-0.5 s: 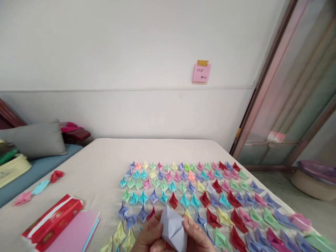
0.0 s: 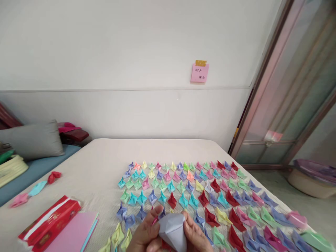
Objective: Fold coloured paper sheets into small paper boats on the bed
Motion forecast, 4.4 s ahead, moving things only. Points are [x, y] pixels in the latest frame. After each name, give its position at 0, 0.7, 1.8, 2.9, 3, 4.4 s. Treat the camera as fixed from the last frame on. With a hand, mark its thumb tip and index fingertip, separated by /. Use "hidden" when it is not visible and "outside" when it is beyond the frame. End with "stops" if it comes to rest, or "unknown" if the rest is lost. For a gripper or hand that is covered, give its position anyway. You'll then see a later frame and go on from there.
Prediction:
lavender folded paper: [173, 230] [175, 233] [171, 236] [177, 239] [175, 239] [169, 230]
left hand: [157, 222]/[161, 209] [162, 226]/[164, 220] [167, 223]/[168, 233] [170, 230]/[166, 241] [171, 233]/[165, 239] [179, 235]/[176, 225]
right hand: [183, 222]/[183, 224] [183, 234]/[179, 220] [176, 223]/[177, 227] [180, 218]/[182, 225] [179, 218]/[179, 226] [172, 225]/[174, 223]

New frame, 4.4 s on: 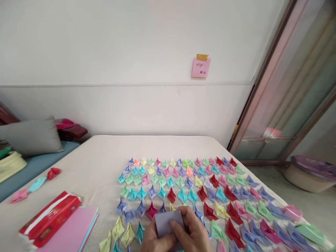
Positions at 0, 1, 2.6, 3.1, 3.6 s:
lavender folded paper: [169, 224] [169, 231] [174, 233] [167, 225] [170, 229]
left hand: [178, 229]/[175, 219] [173, 228]/[168, 231] unknown
right hand: [172, 220]/[173, 217] [164, 232]/[174, 241] [181, 210]/[188, 231] [175, 225]/[188, 235] [176, 222]/[187, 236]

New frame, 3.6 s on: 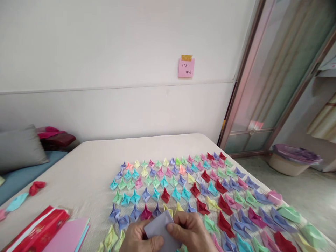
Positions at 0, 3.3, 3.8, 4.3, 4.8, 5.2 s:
lavender folded paper: [161, 231] [160, 223] [161, 223] [159, 223] stops
right hand: [167, 223]/[178, 235] [172, 223]/[173, 227] [172, 222]/[176, 226] [172, 224]/[172, 222] [175, 225]/[169, 219] [173, 225]/[168, 217]

